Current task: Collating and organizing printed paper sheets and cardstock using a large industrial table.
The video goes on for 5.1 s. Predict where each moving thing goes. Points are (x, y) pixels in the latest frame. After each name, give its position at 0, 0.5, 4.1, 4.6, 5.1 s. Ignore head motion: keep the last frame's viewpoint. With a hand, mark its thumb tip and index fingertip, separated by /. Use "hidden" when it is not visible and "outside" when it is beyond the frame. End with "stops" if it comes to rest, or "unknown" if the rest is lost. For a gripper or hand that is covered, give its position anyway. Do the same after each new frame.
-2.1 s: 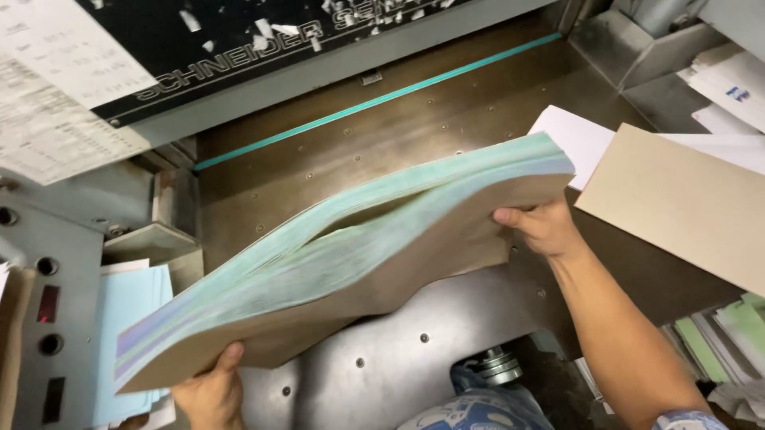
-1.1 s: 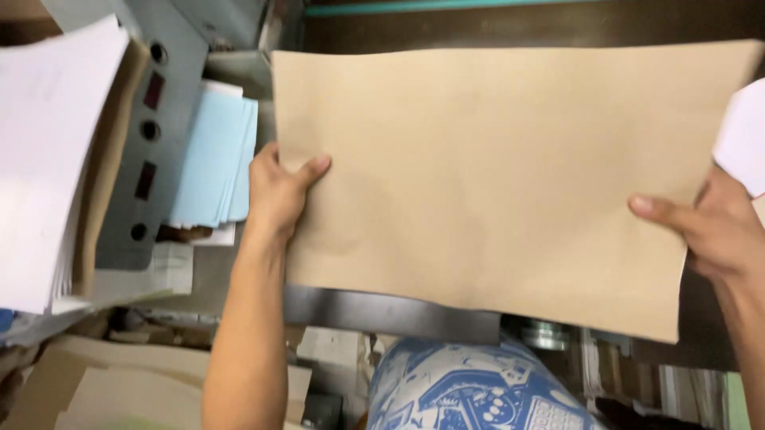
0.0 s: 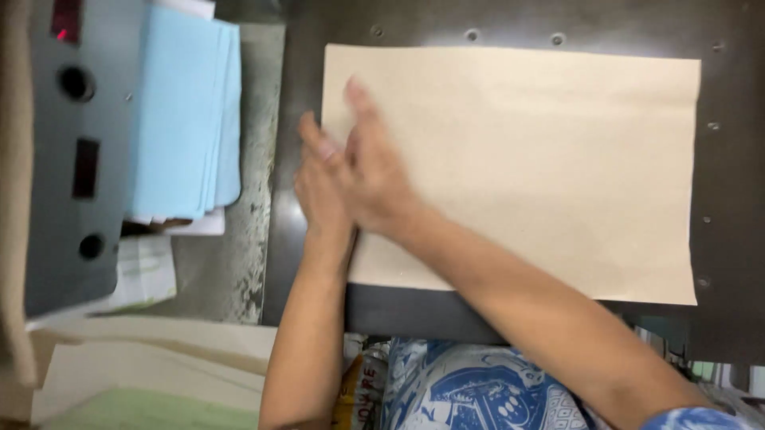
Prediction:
stack of colored sheets with brown cover: (514, 171) (500, 161) (686, 402) (665, 374) (538, 107)
left hand: (356, 132)/(303, 113) (349, 129)/(289, 113) outside/(308, 426) outside/(312, 416) (398, 399)/(320, 349)
right hand: (338, 142)/(366, 82) (606, 114)/(617, 81) unknown

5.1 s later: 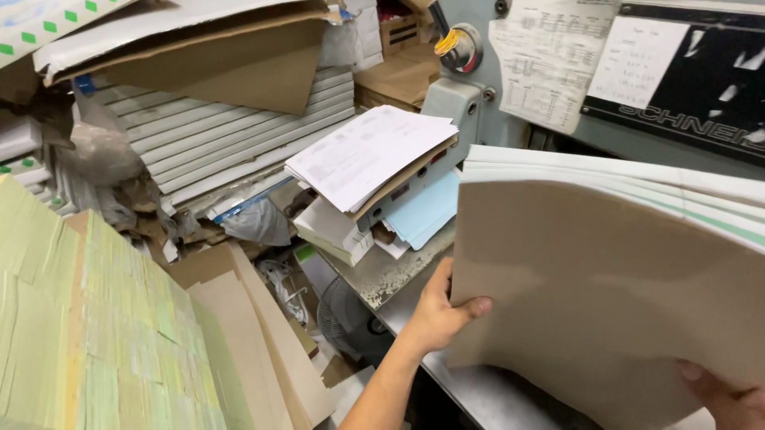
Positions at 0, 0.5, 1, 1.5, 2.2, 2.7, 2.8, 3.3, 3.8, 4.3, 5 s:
stack of colored sheets with brown cover: (616, 287) (603, 283) (630, 274) (613, 281) (546, 393) (577, 426) (569, 419) (557, 388) (604, 346) (611, 305) (604, 312)
left hand: (487, 304)/(476, 266) (488, 299)/(474, 277) (506, 299)/(490, 276) (496, 327)/(477, 293) (487, 388)/(453, 367) (462, 306)/(445, 277) (481, 308)/(469, 284) (486, 286)/(484, 286) (492, 266)/(489, 254) (485, 254)/(486, 229) (469, 262)/(476, 233)
right hand: (727, 374)/(733, 363) (676, 369)/(701, 352) (703, 380)/(742, 362) (688, 419)/(696, 423) (577, 336)/(583, 310) (588, 366)/(580, 339) (587, 366)/(575, 341) outside/(708, 429) outside outside outside

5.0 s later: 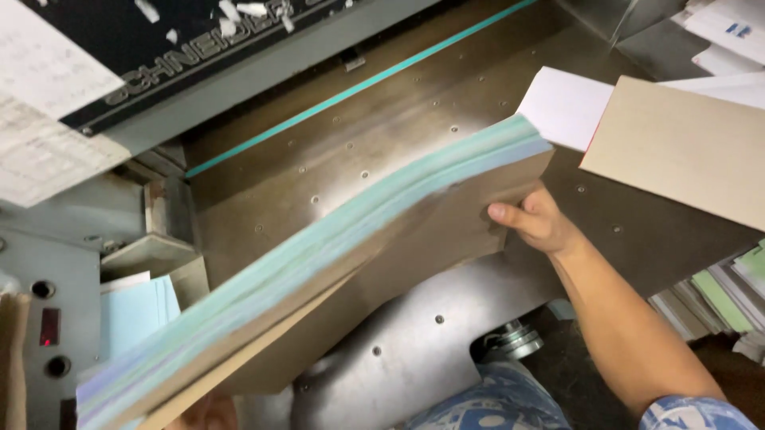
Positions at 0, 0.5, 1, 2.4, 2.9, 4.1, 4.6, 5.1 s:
stack of colored sheets with brown cover: (335, 275) (338, 278) (357, 280) (325, 296) (326, 340) outside outside outside
left hand: (213, 391)/(178, 356) (195, 362)/(184, 343) (228, 315)/(229, 314) (249, 308)/(222, 313) (259, 361)/(223, 375) outside outside outside
right hand: (495, 211)/(481, 171) (488, 210)/(483, 176) (448, 200)/(449, 199) (349, 228)/(347, 211) (288, 292)/(280, 273) (295, 393)/(283, 369) unknown

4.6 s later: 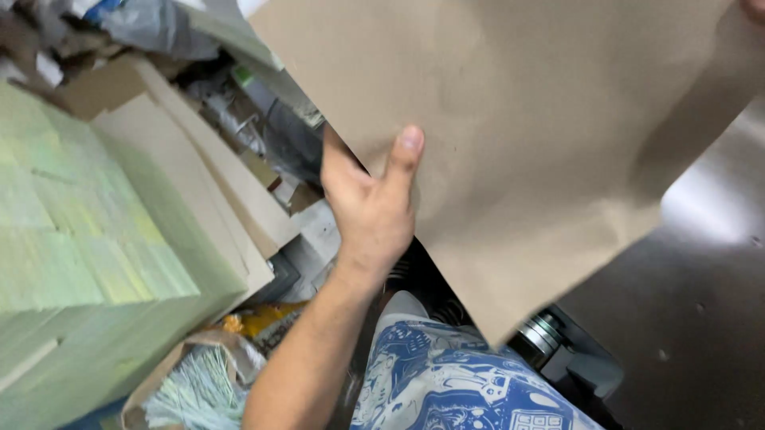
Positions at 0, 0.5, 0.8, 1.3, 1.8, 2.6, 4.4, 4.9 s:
stack of colored sheets with brown cover: (514, 107) outside (699, 69) (752, 72) (637, 213) (707, 73) outside outside
left hand: (415, 134)/(377, 99) (586, 74)/outside (535, 94)/(501, 45) (504, 81)/(494, 56) (613, 129)/(602, 130) (552, 10)/(549, 2) outside outside

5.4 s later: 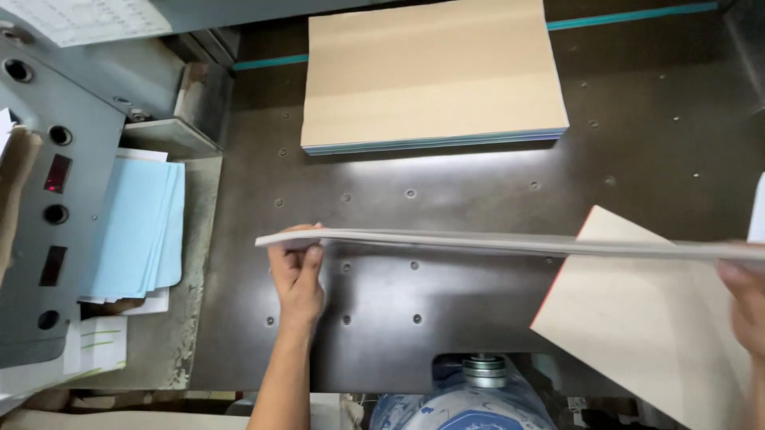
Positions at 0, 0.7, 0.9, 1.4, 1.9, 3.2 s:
stack of colored sheets with brown cover: (433, 74) (433, 74) (433, 74) (433, 74) (433, 74) (438, 49)
stack of long white paper strips: (526, 244) (451, 91) (438, 13) outside outside outside
left hand: (322, 248)/(311, 231) (295, 176)/(289, 170) (298, 87)/(299, 86) (307, 47)/(304, 48) (326, 46)/(315, 45) (395, 105)/(396, 99)

